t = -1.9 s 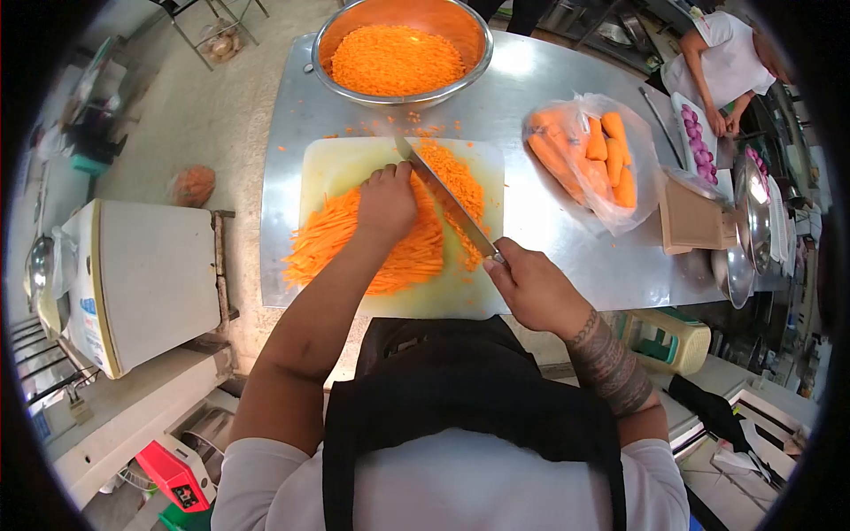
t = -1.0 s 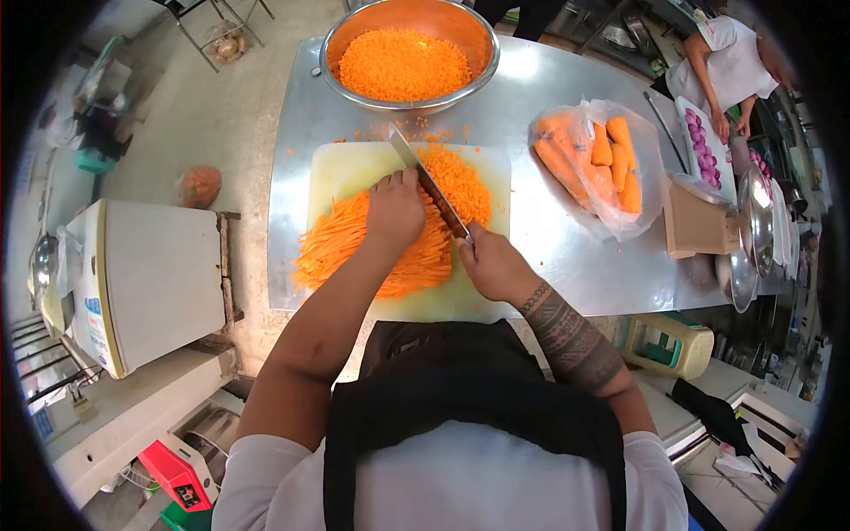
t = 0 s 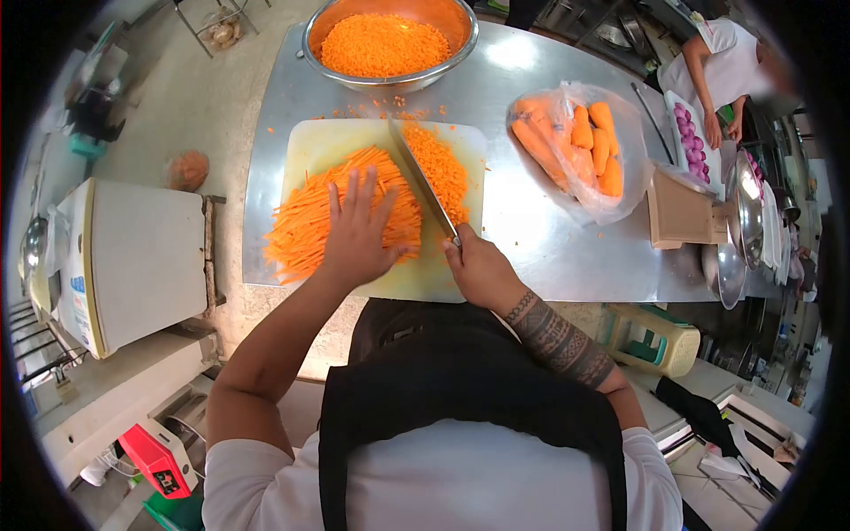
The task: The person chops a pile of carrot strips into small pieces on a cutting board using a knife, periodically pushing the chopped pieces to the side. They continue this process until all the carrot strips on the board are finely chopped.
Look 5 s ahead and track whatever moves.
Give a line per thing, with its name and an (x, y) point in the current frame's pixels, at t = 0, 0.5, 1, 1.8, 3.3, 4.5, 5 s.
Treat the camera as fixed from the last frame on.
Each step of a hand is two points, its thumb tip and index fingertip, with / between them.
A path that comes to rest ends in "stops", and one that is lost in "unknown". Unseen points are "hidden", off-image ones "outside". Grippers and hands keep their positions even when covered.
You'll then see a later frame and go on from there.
large steel kitchen knife: (426, 186) (429, 184) (426, 193) (427, 211) (416, 222) (444, 194) (416, 187)
pile of diced carrot: (442, 170) (442, 170) (442, 170) (442, 170) (442, 170) (440, 189) (442, 171)
left hand: (410, 241)/(394, 184) (417, 237)/(394, 182) (378, 184)/(372, 183) (399, 199)/(405, 179) (401, 196)/(404, 184) (362, 159)/(350, 140) (364, 135)/(358, 148)
right hand: (447, 245)/(460, 244) (453, 243)/(463, 242) (444, 259)/(458, 254) (445, 281)/(458, 283) (417, 287)/(431, 295) (465, 265)/(479, 269) (445, 250)/(459, 246)

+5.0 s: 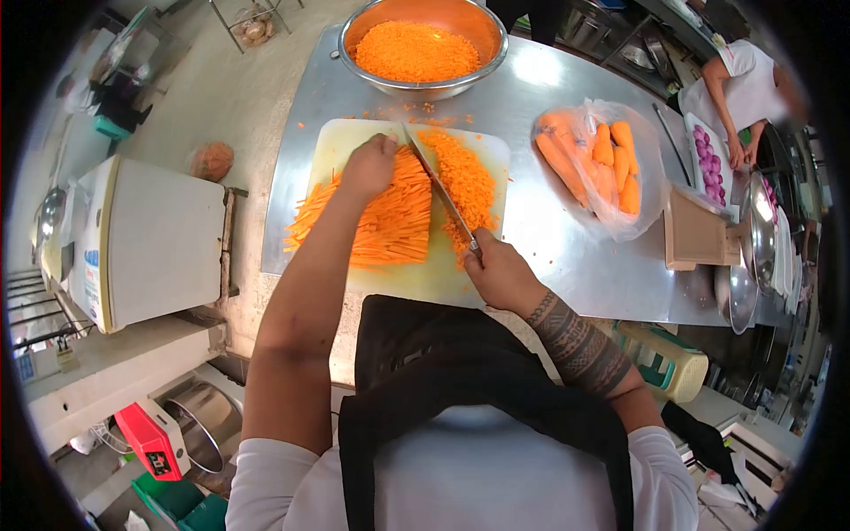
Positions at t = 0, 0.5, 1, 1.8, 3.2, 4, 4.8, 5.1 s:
large steel kitchen knife: (441, 190) (433, 181) (424, 163) (420, 164) (439, 185) (432, 188) stops
pile of carrot strips: (373, 212) (365, 214) (363, 215) (363, 215) (362, 211) (355, 211) (358, 202) (355, 204)
left hand: (393, 137)/(387, 149) (404, 160)/(402, 153) (404, 168)/(406, 151) (404, 166)/(403, 149) (422, 275)/(416, 212) (432, 226)/(406, 178) (413, 195)/(420, 178) (413, 195)/(420, 181)
right hand: (466, 253)/(479, 251) (453, 238)/(467, 240) (445, 216)/(457, 216) (442, 211)/(456, 216) (459, 243)/(474, 245) (451, 256)/(462, 255) (445, 257)/(458, 259) (439, 254)/(452, 258)

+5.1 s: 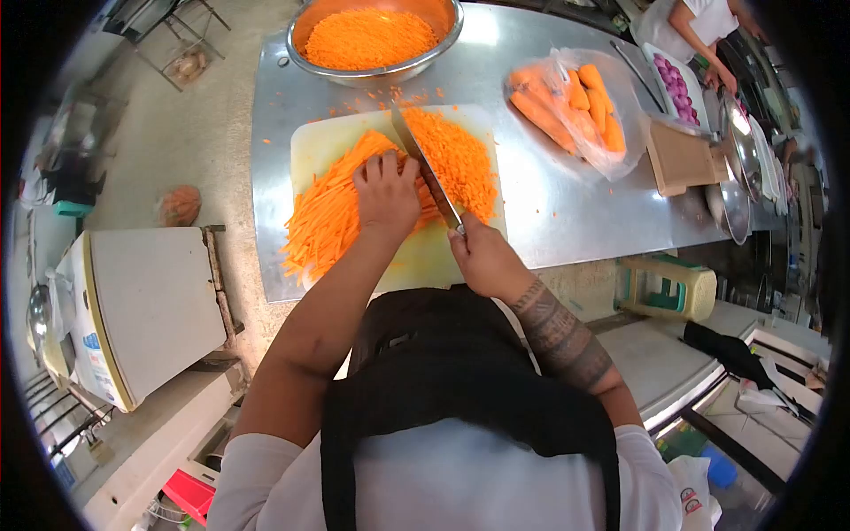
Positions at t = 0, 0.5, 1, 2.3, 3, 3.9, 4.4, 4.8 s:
large steel kitchen knife: (428, 173) (429, 181) (431, 186) (445, 183) (444, 183) (441, 185) (443, 174) (411, 152)
pile of carrot strips: (349, 206) (349, 206) (349, 206) (349, 209) (362, 213) (369, 215) (356, 218) (354, 219)
left hand: (406, 182)/(409, 165) (408, 183)/(409, 167) (406, 181)/(406, 164) (412, 229)/(412, 221) (363, 154)/(345, 130) (392, 148)/(384, 146) (392, 161)/(388, 151) (390, 171)/(388, 150)
right hand: (452, 234)/(465, 235) (450, 249)/(463, 253) (445, 252)/(459, 256) (467, 250)/(478, 248) (466, 251)/(477, 246) (476, 253)/(487, 245) (486, 237)/(498, 232) (451, 204)/(464, 203)

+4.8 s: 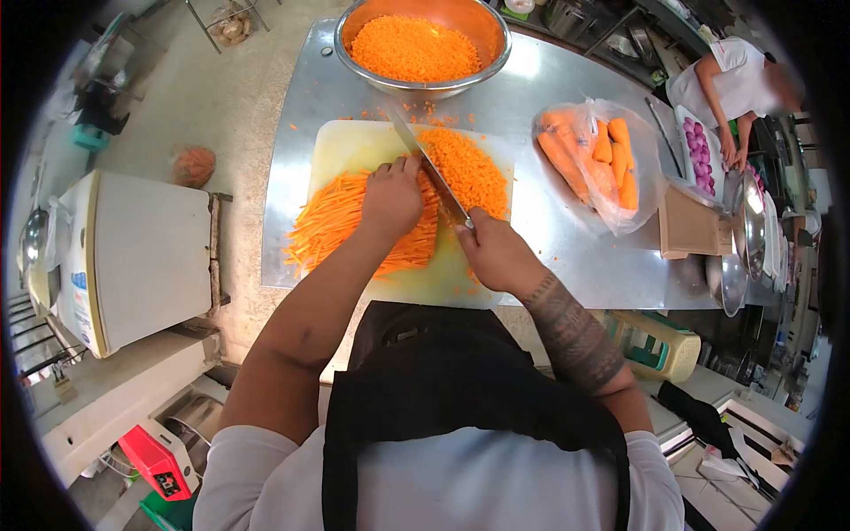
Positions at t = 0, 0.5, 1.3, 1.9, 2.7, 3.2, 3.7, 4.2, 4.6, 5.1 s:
large steel kitchen knife: (433, 173) (437, 183) (430, 175) (427, 178) (425, 191) (436, 201) (444, 196) (444, 196) (441, 195) (449, 206)
left hand: (408, 185)/(410, 164) (409, 184)/(411, 164) (408, 183)/(407, 170) (407, 182)/(405, 171) (405, 186)/(404, 171) (424, 258)/(408, 201) (436, 231)/(403, 175) (419, 188)/(412, 183) (426, 205)/(430, 188) (421, 204)/(428, 190)
right hand: (460, 232)/(472, 233) (464, 244)/(478, 244) (455, 236)/(468, 236) (449, 234)/(461, 234) (447, 255)/(459, 258) (459, 263)/(472, 260) (466, 255)/(478, 254) (467, 258)/(477, 256) (461, 255)/(470, 256) (469, 274)/(481, 277)

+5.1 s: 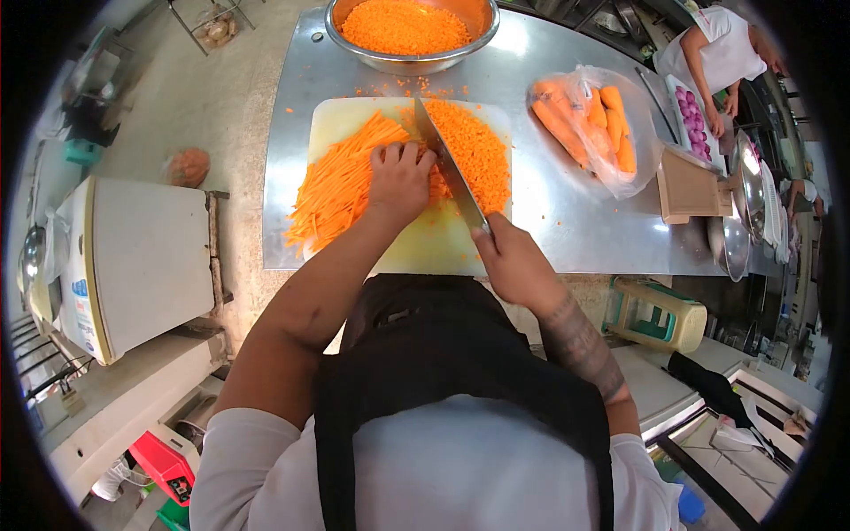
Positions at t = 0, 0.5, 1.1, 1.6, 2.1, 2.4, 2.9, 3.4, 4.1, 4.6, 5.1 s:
large steel kitchen knife: (450, 167) (438, 157) (442, 163) (439, 159) (435, 163) (435, 170) (432, 169) (431, 171) (435, 170) (479, 158) (481, 156)
left hand: (422, 173)/(427, 159) (421, 170)/(425, 157) (420, 172)/(425, 159) (421, 170)/(424, 157) (410, 162)/(413, 149) (409, 167)/(415, 152) (410, 167)/(414, 151) (408, 167)/(414, 153) (406, 150)/(407, 131) (396, 148)/(383, 122) (411, 153)/(414, 143)
right hand: (476, 233)/(488, 237) (459, 224)/(472, 230) (455, 223)/(466, 235) (448, 228)/(455, 240) (441, 226)/(452, 229) (450, 240)/(462, 243) (440, 233)/(456, 238) (439, 232)/(451, 241) (441, 235)/(452, 242) (501, 239)/(510, 245) (511, 220)/(517, 231)

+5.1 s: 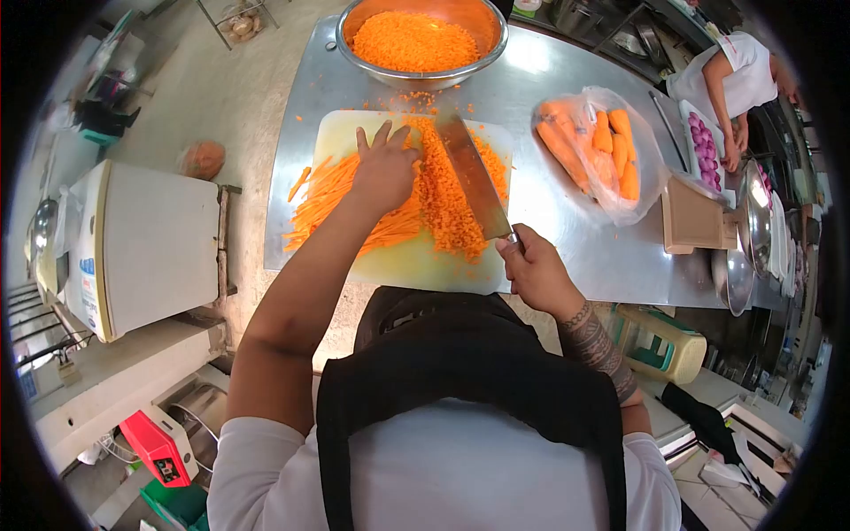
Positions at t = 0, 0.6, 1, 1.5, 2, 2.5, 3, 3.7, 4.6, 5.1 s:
large steel kitchen knife: (474, 178) (481, 175) (448, 169) (445, 184) (446, 206) (453, 194) (447, 167) (429, 170) (424, 165) (414, 157)
left hand: (409, 170)/(414, 159) (370, 175)/(369, 164) (395, 170)/(375, 141) (316, 151)/(319, 138) (299, 187)/(294, 183) (316, 169)/(318, 163) (380, 154)/(367, 140) (398, 152)/(392, 150) (398, 167)/(402, 147) (398, 165)/(399, 147)
right hand: (499, 244)/(505, 254) (509, 241)/(514, 251) (473, 239)/(481, 250) (456, 264)/(463, 274) (451, 288)/(453, 293) (461, 278)/(466, 285) (469, 231)/(485, 246) (452, 227)/(466, 228) (455, 224)/(469, 227) (441, 205)/(456, 211)

